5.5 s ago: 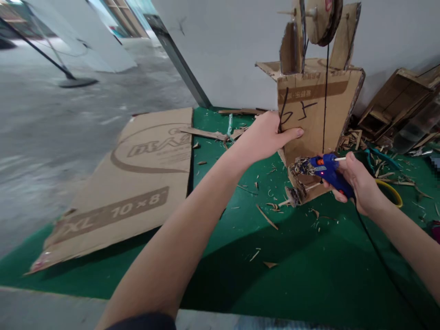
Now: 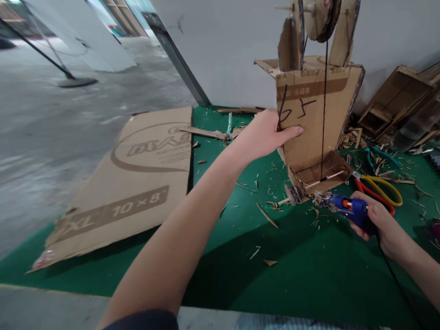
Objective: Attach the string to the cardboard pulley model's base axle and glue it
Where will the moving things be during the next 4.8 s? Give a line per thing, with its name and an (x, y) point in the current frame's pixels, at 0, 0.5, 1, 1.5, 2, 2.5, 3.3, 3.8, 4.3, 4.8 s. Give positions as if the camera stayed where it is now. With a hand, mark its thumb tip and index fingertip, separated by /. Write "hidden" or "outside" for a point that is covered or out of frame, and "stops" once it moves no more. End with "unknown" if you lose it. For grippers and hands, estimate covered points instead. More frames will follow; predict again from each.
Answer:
blue hot glue gun: (352, 209) (350, 201) (350, 198) (347, 200) (352, 210) (353, 216) (345, 230) (335, 242) (333, 244) (333, 245)
right hand: (363, 203)/(350, 213) (363, 195)/(351, 207) (362, 189)/(348, 202) (358, 191)/(349, 203) (361, 202)/(350, 215) (366, 208)/(351, 222) (359, 245)/(344, 228) (341, 264)/(338, 235) (338, 265)/(341, 245) (335, 266)/(338, 246)

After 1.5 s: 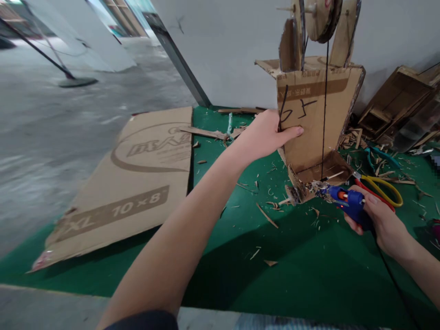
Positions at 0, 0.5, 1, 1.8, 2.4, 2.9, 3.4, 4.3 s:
blue hot glue gun: (348, 201) (353, 210) (353, 216) (346, 230) (335, 243) (334, 245) (333, 246) (347, 195)
right hand: (359, 191)/(350, 204) (362, 202)/(351, 215) (367, 208)/(352, 222) (360, 246)/(344, 229) (341, 265)/(339, 236) (338, 266)/(341, 246) (335, 267)/(339, 247) (356, 184)/(348, 205)

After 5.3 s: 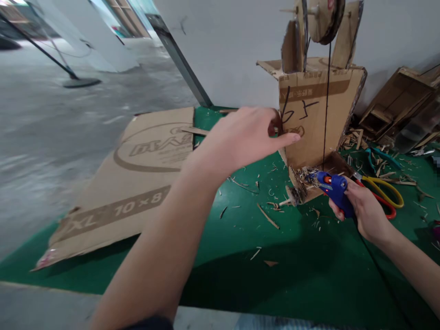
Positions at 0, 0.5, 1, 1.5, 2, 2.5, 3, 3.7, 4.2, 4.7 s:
blue hot glue gun: (333, 188) (340, 199) (343, 208) (346, 219) (344, 208) (341, 198) (347, 196) (347, 196) (344, 194) (336, 183)
left hand: (296, 137)/(270, 138) (333, 184)/(334, 186) (336, 194)/(341, 188) (333, 199)/(339, 196) (331, 215)/(340, 209) (331, 191)/(327, 192) (335, 194)/(331, 193) (299, 115)/(300, 117) (294, 107)/(281, 116) (295, 108)/(277, 120)
right hand: (341, 181)/(333, 191) (341, 183)/(331, 198) (337, 184)/(332, 203) (336, 189)/(333, 209) (336, 202)/(322, 205) (348, 189)/(331, 200) (354, 192)/(336, 197) (359, 203)/(343, 196) (354, 194)/(342, 198) (346, 181)/(340, 192)

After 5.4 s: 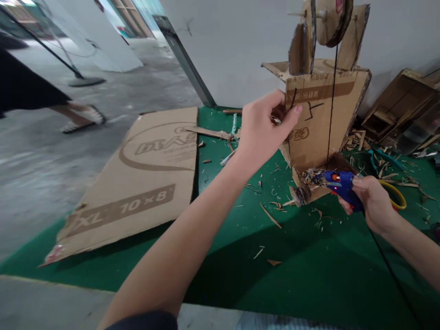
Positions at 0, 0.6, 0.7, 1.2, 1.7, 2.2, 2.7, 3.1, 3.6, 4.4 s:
blue hot glue gun: (340, 183) (351, 189) (357, 189) (384, 173) (402, 159) (393, 162) (390, 164) (389, 165) (386, 166) (395, 163)
left hand: (301, 109)/(284, 121) (294, 98)/(284, 113) (319, 129)/(303, 153) (380, 204)/(364, 199) (398, 159)/(391, 154) (396, 171)/(390, 160) (388, 175)/(387, 163) (385, 173)/(386, 161) (382, 175)/(384, 164) (379, 170)/(375, 176)
right hand: (349, 180)/(343, 192) (374, 187)/(351, 200) (381, 193)/(353, 197) (375, 188)/(387, 181) (387, 171)/(403, 162) (384, 173)/(397, 166) (380, 175)/(395, 167) (380, 176)/(394, 168) (379, 176)/(391, 168) (383, 175)/(398, 167)

